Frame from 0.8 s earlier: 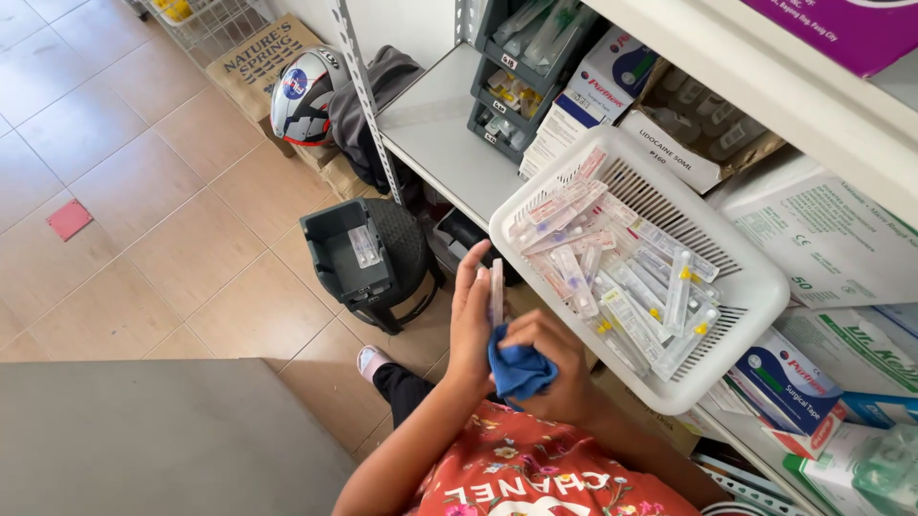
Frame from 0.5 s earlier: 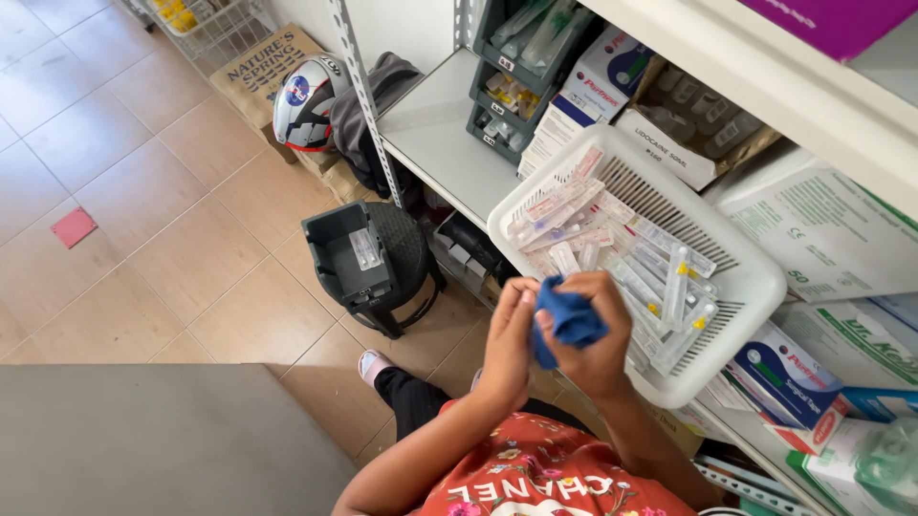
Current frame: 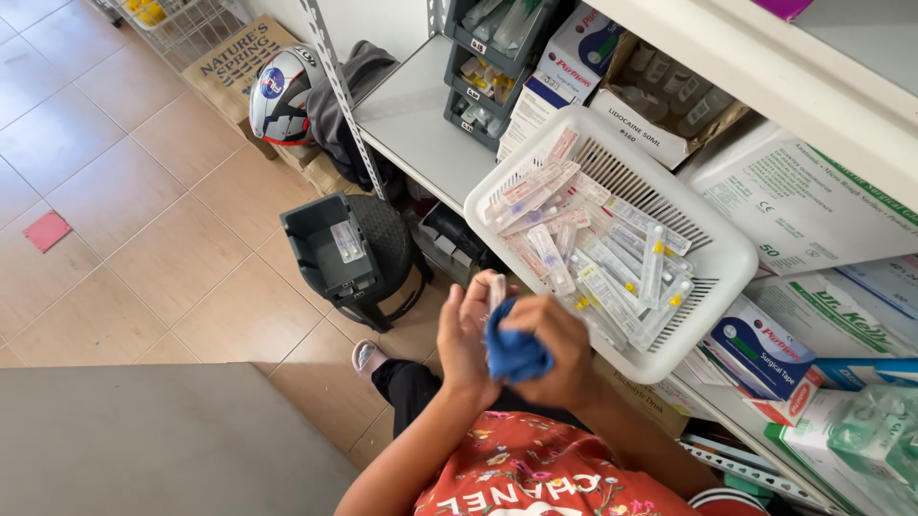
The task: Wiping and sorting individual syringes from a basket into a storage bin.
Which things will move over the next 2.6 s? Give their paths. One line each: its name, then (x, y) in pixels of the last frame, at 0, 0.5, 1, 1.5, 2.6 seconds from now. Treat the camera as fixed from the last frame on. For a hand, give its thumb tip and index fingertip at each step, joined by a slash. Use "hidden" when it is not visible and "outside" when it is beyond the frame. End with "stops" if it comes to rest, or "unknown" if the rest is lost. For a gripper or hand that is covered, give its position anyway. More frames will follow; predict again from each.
blue cloth: (514, 348) (525, 364) (511, 382) (512, 376) (539, 332)
syringe in clear packet: (496, 304) (490, 326) (497, 315) (498, 317) (502, 326)
left hand: (456, 284)/(495, 280) (449, 277)/(503, 283) (488, 286)/(503, 275) (492, 288)/(511, 285) (500, 283)/(522, 275)
right hand: (503, 346)/(516, 317) (506, 357)/(512, 326) (506, 372)/(504, 346) (515, 384)/(499, 343) (537, 349)/(516, 292)

